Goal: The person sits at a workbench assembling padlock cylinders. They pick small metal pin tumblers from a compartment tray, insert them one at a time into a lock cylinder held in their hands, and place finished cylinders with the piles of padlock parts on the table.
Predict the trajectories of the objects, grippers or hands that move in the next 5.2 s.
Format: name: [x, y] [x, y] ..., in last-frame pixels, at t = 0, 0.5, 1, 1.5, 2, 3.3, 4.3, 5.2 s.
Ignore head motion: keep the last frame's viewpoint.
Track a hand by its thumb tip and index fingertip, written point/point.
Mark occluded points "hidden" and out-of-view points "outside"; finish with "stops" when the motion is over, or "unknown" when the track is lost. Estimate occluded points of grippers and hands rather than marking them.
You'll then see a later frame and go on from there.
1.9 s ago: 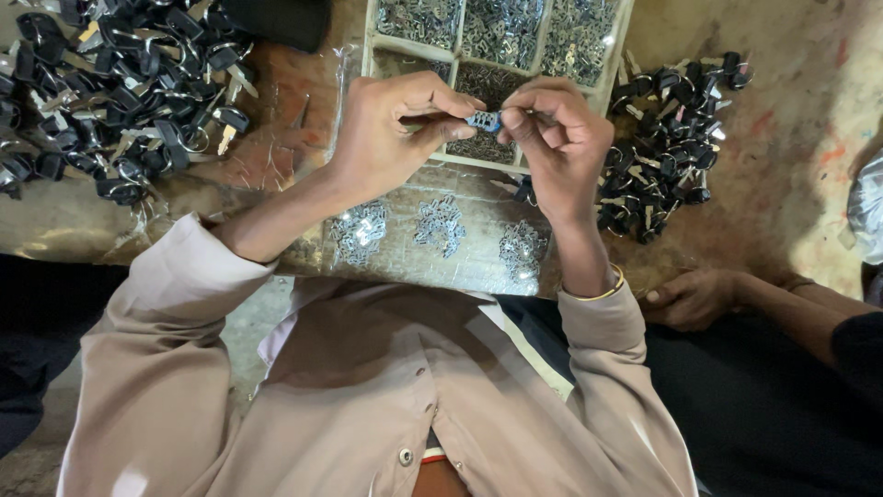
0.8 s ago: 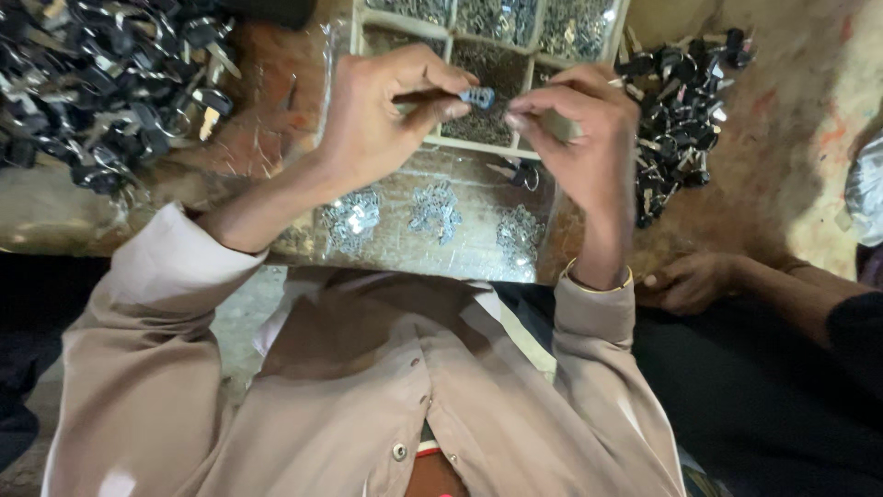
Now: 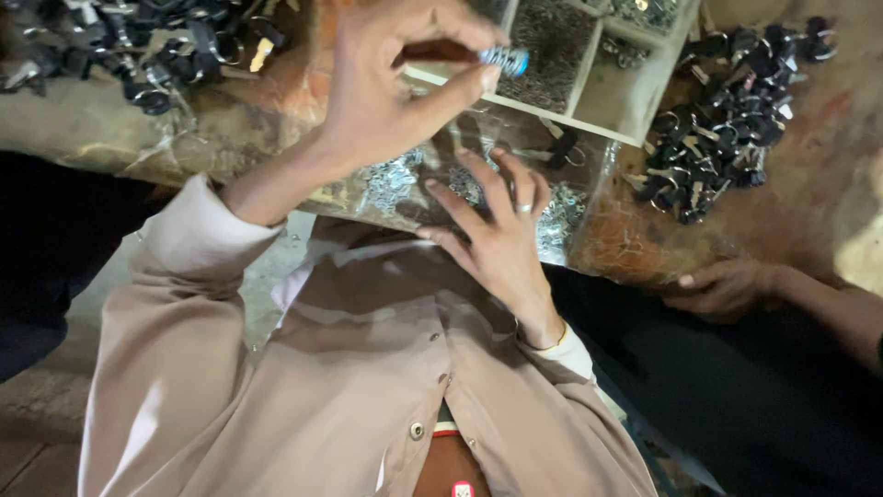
blue-tipped lock cylinder: [505, 59] [385, 189] [403, 227] [404, 229] [434, 229] [438, 231] [447, 227] [436, 220]
left hand: [485, 71]/[480, 45] [375, 201]/[368, 175] [397, 240]/[391, 223] [398, 241]/[393, 225] [426, 241]/[421, 223] [426, 244]/[426, 227] [432, 240]/[434, 222] [424, 234]/[428, 216]
right hand: [428, 236]/[440, 192] [416, 242]/[426, 185] [432, 245]/[438, 196] [445, 249]/[439, 224] [456, 247]/[457, 237] [487, 259]/[522, 223] [455, 238]/[464, 232] [456, 237]/[460, 222]

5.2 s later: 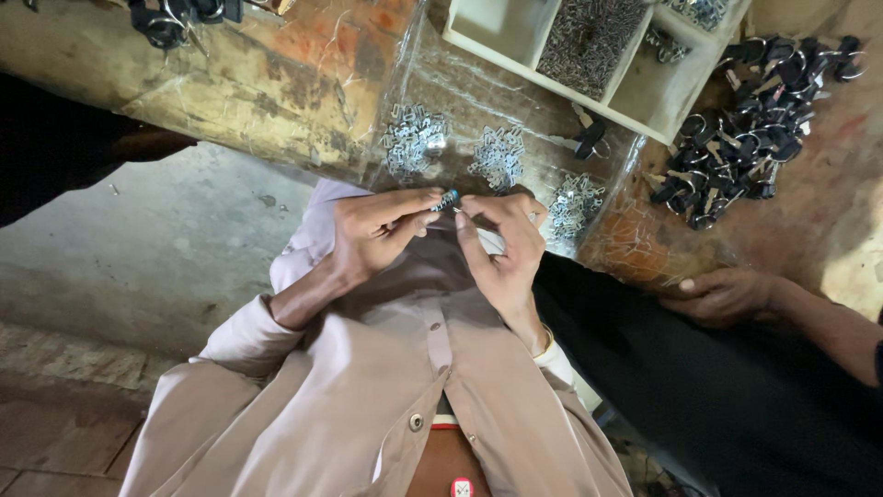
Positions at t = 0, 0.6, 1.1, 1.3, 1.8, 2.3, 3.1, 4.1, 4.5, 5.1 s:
blue-tipped lock cylinder: [444, 200] [430, 196] [440, 202] [455, 208] [463, 209] [442, 203] [446, 203] [456, 209] [459, 211] [461, 217]
left hand: [429, 213]/[436, 195] [413, 209]/[418, 192] [427, 217]/[427, 197] [442, 221]/[444, 199] [438, 225]/[448, 208] [430, 218]/[430, 198] [435, 219]/[435, 199] [445, 224]/[446, 201] [445, 223]/[445, 201] [445, 227]/[449, 212]
right hand: [463, 219]/[469, 205] [443, 211]/[446, 191] [457, 242]/[458, 229] [474, 228]/[481, 217] [465, 228]/[483, 213] [451, 226]/[471, 199] [454, 232]/[476, 188] [489, 231]/[494, 224] [472, 229]/[480, 220] [490, 236]/[493, 222]

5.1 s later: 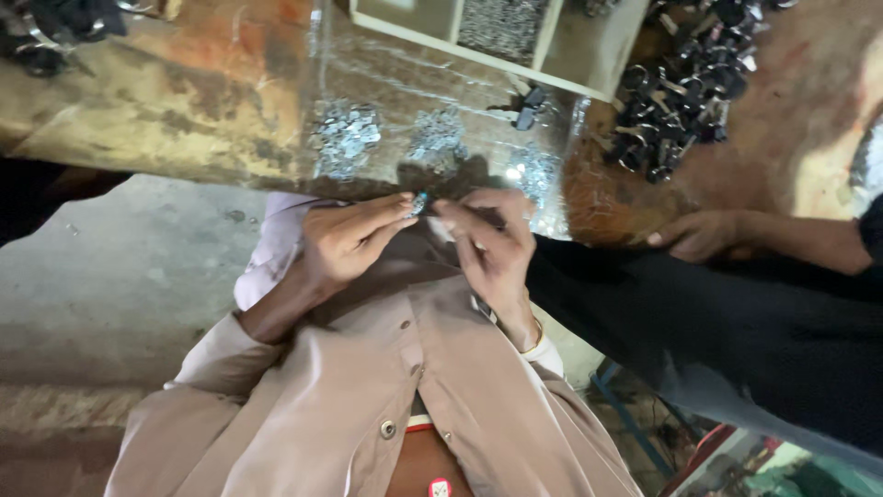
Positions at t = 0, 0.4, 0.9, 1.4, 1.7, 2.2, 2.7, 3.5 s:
blue-tipped lock cylinder: [418, 204] [413, 203] [412, 200] [415, 195] [419, 193] [422, 193] [418, 221] [405, 192]
black-headed keys on a ring: [527, 106] [527, 106] [527, 106] [527, 106] [527, 106] [527, 106] [527, 106] [466, 194]
left hand: [404, 217]/[404, 201] [400, 218]/[396, 197] [402, 217]/[397, 195] [408, 212]/[404, 189] [409, 212]/[404, 189] [407, 211]/[406, 191] [409, 224]/[415, 210] [399, 197]/[401, 179]
right hand: [451, 219]/[451, 204] [460, 229]/[492, 194] [446, 238]/[451, 229] [441, 211]/[447, 202] [433, 211]/[438, 204] [425, 210]/[446, 194] [467, 178]/[474, 155] [456, 204]/[459, 181]

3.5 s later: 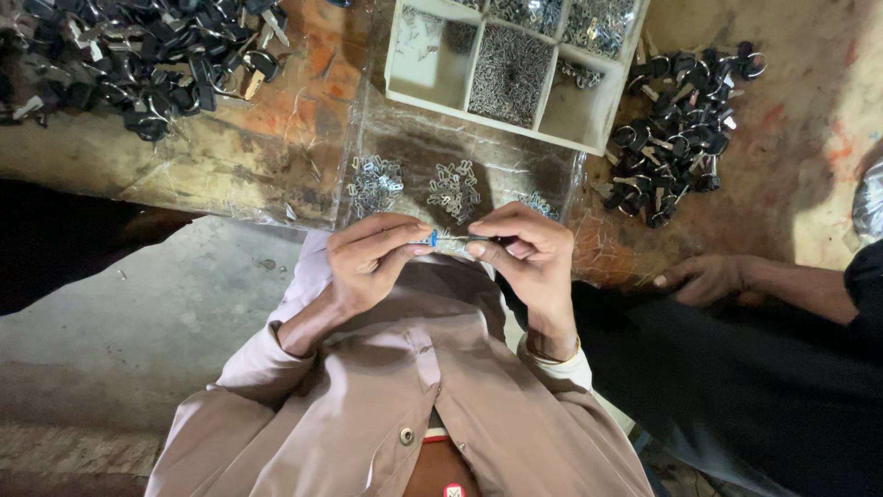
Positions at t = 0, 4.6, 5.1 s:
left hand: [421, 243]/[423, 227] [329, 141]/[320, 134] [324, 137]/[315, 128]

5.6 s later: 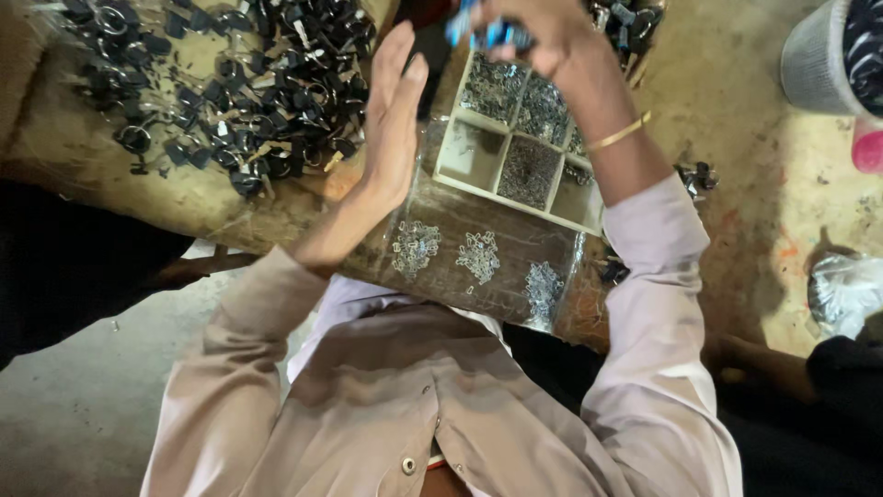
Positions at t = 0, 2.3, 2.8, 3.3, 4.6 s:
handful of blue-tipped lock cylinders: [488, 30] [476, 154] [476, 154] [476, 154] hidden
left hand: [427, 41]/outside [476, 113]/[470, 33] [446, 64]/[450, 18] [422, 55]/[454, 23] [492, 187]/[496, 132]

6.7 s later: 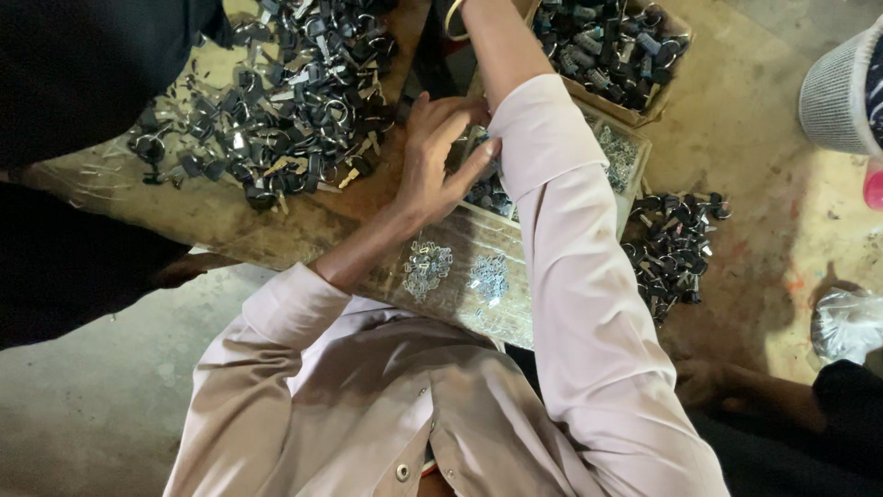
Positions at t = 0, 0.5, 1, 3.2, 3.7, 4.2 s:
left hand: [505, 136]/[498, 109] [505, 128]/[499, 110] [497, 141]/[495, 126] [488, 122]/[494, 119] [490, 119]/[496, 117] [504, 121]/[508, 116]

